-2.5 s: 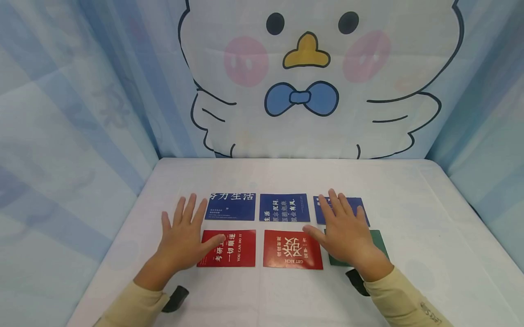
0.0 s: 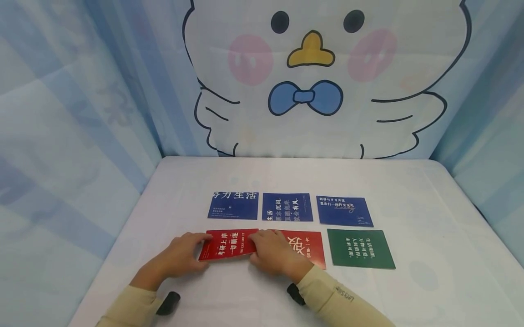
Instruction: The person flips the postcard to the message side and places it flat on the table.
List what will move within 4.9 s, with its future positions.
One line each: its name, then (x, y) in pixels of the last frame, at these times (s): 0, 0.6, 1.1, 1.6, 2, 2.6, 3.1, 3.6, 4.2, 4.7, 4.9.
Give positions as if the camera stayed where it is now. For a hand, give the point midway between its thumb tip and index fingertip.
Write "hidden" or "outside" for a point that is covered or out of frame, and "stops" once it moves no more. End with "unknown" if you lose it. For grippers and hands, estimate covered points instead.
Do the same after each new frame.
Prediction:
red postcard with columns of white text: (229, 244) (226, 242) (228, 232) (229, 229) (230, 230) (229, 238) (228, 241) stops
left hand: (212, 252) (207, 241) (201, 224) (205, 228) (206, 229) (206, 237) (206, 240) (205, 240) (206, 239) (210, 235) (222, 231)
right hand: (252, 246) (254, 238) (257, 225) (256, 226) (256, 227) (254, 236) (251, 240) (249, 240) (250, 238) (250, 236) (260, 235)

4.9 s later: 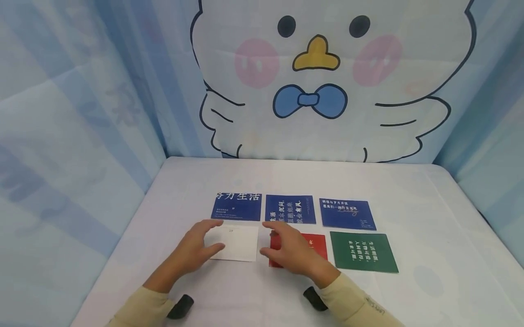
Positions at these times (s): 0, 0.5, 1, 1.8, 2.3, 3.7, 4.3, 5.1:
red GET RICH postcard: (300, 251) (300, 251) (299, 251) (299, 251) (300, 245) (293, 241) (293, 243) (292, 245)
left hand: (226, 232) (269, 240) (281, 249) (280, 252) (281, 245) (267, 235) (269, 241) (270, 242)
right hand: (263, 236) (298, 240) (316, 251) (318, 255) (323, 252) (320, 235) (317, 240) (316, 241)

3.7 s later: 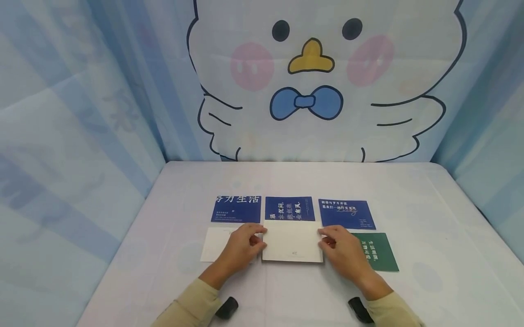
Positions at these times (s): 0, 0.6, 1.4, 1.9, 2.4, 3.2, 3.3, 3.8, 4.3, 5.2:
left hand: (267, 237) (269, 242) (270, 244) (270, 245) (269, 245) (269, 245) (269, 245) (298, 244) (350, 252) (345, 255)
right hand: (320, 235) (316, 240) (316, 241) (314, 243) (313, 243) (312, 243) (313, 243) (345, 248) (377, 250) (378, 254)

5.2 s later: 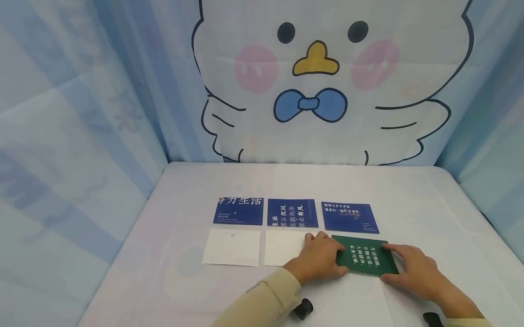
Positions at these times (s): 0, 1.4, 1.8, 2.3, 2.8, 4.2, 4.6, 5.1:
green postcard: (364, 255) (364, 237) (364, 241) (359, 246) (356, 250) stops
left hand: (348, 258) (334, 228) (336, 233) (335, 242) (331, 245) stops
right hand: (381, 258) (398, 234) (392, 238) (382, 245) (378, 249) stops

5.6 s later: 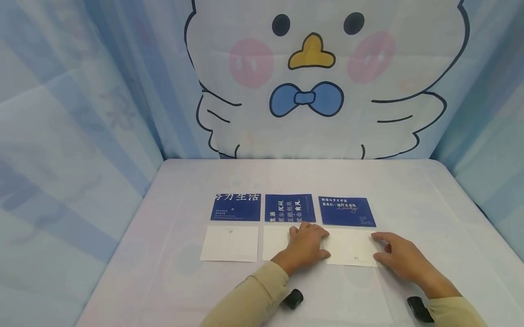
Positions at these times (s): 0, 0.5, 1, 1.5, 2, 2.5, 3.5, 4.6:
blue postcard with gold script: (346, 211) (346, 211) (346, 211) (345, 211) (345, 211) (345, 211) (346, 207) (349, 201)
right hand: (374, 243) (374, 241) (376, 219) (366, 214) (363, 217) (364, 217) (368, 210) (378, 199)

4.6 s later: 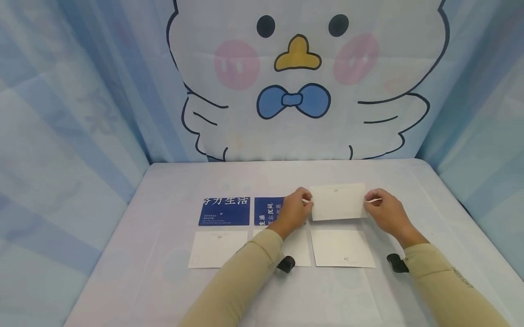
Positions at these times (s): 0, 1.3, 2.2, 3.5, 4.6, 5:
blue postcard with gold script: (338, 202) (334, 209) stops
left hand: (313, 200) (314, 210) (313, 211) (302, 205) (264, 212) (265, 210)
right hand: (366, 199) (355, 212) (354, 211) (335, 205) (297, 213) (297, 210)

